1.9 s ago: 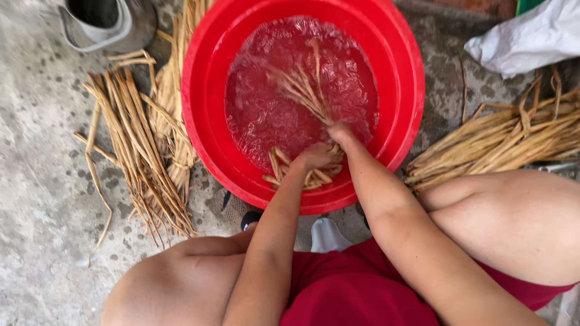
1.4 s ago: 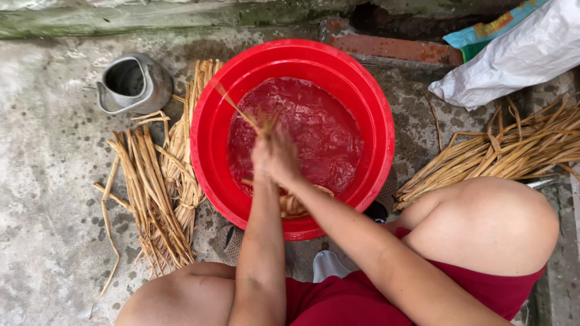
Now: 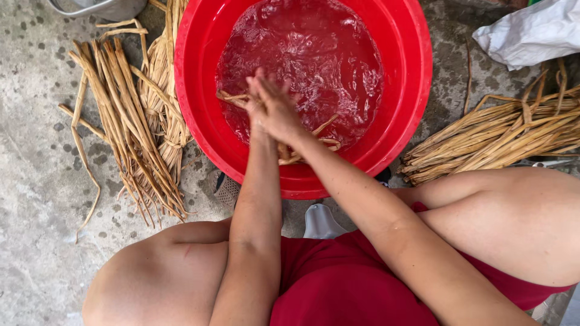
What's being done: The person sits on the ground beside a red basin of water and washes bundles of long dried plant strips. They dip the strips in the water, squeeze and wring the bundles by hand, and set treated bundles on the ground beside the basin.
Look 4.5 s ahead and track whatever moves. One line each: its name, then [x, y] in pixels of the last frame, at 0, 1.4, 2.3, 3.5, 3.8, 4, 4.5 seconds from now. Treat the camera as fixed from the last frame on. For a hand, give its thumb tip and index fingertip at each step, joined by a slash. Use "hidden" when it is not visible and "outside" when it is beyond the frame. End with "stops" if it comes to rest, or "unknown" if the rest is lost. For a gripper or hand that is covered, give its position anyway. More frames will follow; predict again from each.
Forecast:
bundle of dried plant strips: [272, 125] [289, 81] [286, 80] [306, 68] [293, 76] [294, 74] [299, 78]
left hand: [261, 82]/[276, 73] [302, 89]/[309, 92] [284, 95]/[281, 104] [272, 115]/[263, 105] [279, 106]/[271, 82] [297, 104]/[265, 97] [305, 115]/[295, 113]
right hand: [258, 88]/[255, 79] [289, 80]/[288, 72] [326, 89]/[338, 92] [328, 100]/[341, 92] [312, 111]/[313, 102] [316, 109]/[321, 104] [308, 113]/[313, 109]

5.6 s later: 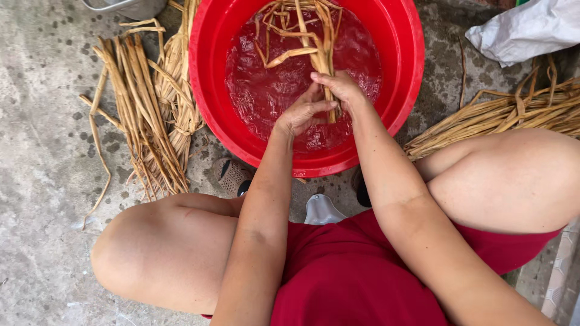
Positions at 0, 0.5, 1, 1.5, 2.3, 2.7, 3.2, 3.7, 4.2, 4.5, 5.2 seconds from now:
bundle of dried plant strips: [315, 45] [302, 61] [304, 28] outside outside [325, 29] outside [345, 28] [325, 26] outside outside
left hand: [332, 103]/[323, 81] [292, 98]/[291, 108] outside outside [189, 6]/[159, 1] [319, 47]/[323, 7] [206, 38]/[205, 35] [318, 70]/outside [257, 42]/[258, 25] [225, 50]/[203, 6] [331, 30]/[319, 19]
right hand: [311, 77]/[314, 85] [304, 109]/[303, 107] [377, 66]/[387, 52] [399, 30]/[392, 18] [424, 16]/outside [343, 40]/[344, 21] [486, 5]/outside [382, 44]/[387, 27] [384, 52]/[393, 39] [457, 16]/[464, 11] [335, 19]/outside

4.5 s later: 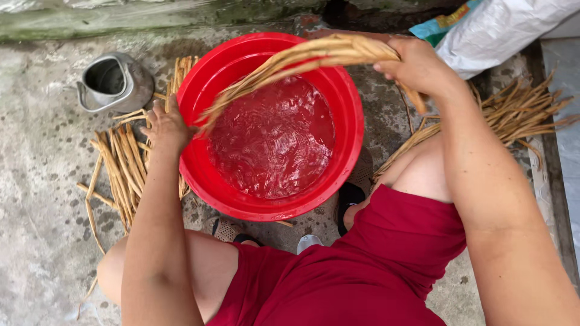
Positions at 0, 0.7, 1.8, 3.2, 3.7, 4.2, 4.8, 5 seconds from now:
bundle of dried plant strips: [308, 54] [272, 69] [259, 96] [274, 158] [241, 147] [278, 161] [246, 148] [289, 168]
left hand: [202, 124]/[179, 94] [274, 97]/[270, 89] [274, 111]/[283, 118] [284, 195]/[284, 214] [240, 170]/[249, 192] [267, 200]/[265, 217] [264, 191]/[265, 206] [283, 213]/[281, 225]
right hand: [370, 71]/[376, 66] [279, 88]/[284, 69] [272, 98]/[256, 120] [270, 132]/[267, 136] [248, 141]/[237, 150] [293, 117]/[290, 121] [236, 166]/[239, 162] [284, 132]/[286, 132]

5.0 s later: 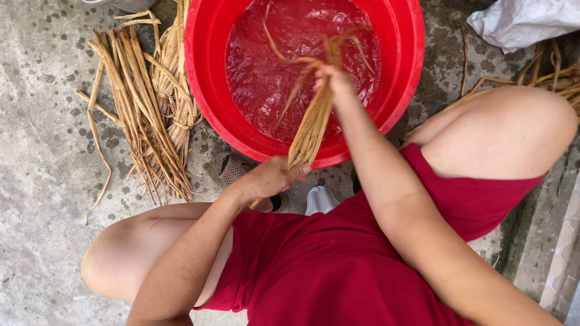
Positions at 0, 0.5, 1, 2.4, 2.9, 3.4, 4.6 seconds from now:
bundle of dried plant strips: [315, 113] [279, 59] [297, 39] [336, 23] hidden hidden hidden
left hand: [303, 163]/[297, 173] [300, 128]/[300, 115] [279, 110]/[275, 105] [227, 40]/[235, 38] [247, 57]/[251, 56] [253, 62]/[256, 61] [148, 110]/[151, 104]
right hand: [316, 69]/[317, 68] [276, 101]/[280, 96] [324, 93]/[327, 83] [440, 24]/[439, 19] unknown

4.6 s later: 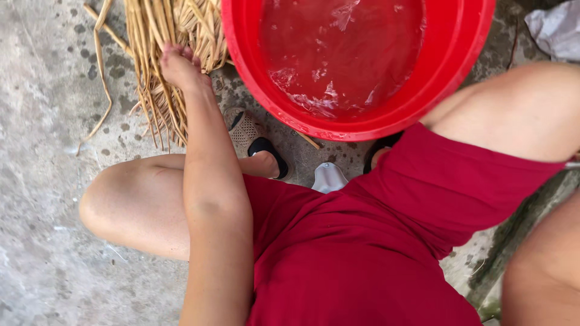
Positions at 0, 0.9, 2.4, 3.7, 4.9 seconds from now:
bundle of dried plant strips: [159, 32] [156, 25] [312, 40] [300, 18] outside
left hand: [165, 41]/[169, 36] [195, 72]/[151, 62] outside [316, 52]/[317, 60] [339, 37]/[351, 39]
right hand: [551, 49]/[570, 34] outside [418, 11]/outside [332, 76]/[338, 82] [331, 39]/[324, 40]

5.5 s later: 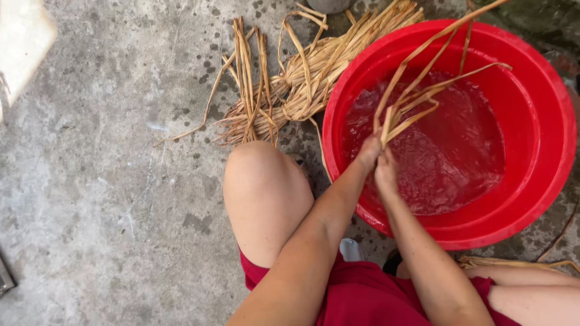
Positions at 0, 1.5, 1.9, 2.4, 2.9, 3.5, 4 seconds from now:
bundle of dried plant strips: [403, 104] [414, 125] [405, 120] [422, 150] [387, 146] [378, 144] [399, 170]
left hand: [384, 128]/[393, 140] [404, 133]/[411, 140] [401, 132]/[417, 134] [415, 180]/[408, 173] [384, 119]/[386, 130] [387, 125]/[398, 132] [406, 175]/[396, 182]
right hand: [384, 146]/[377, 147] [410, 138]/[411, 128] [405, 131]/[402, 117] [419, 141]/[433, 134] [391, 140]/[383, 140] [384, 132]/[386, 119] [438, 147]/[419, 149]

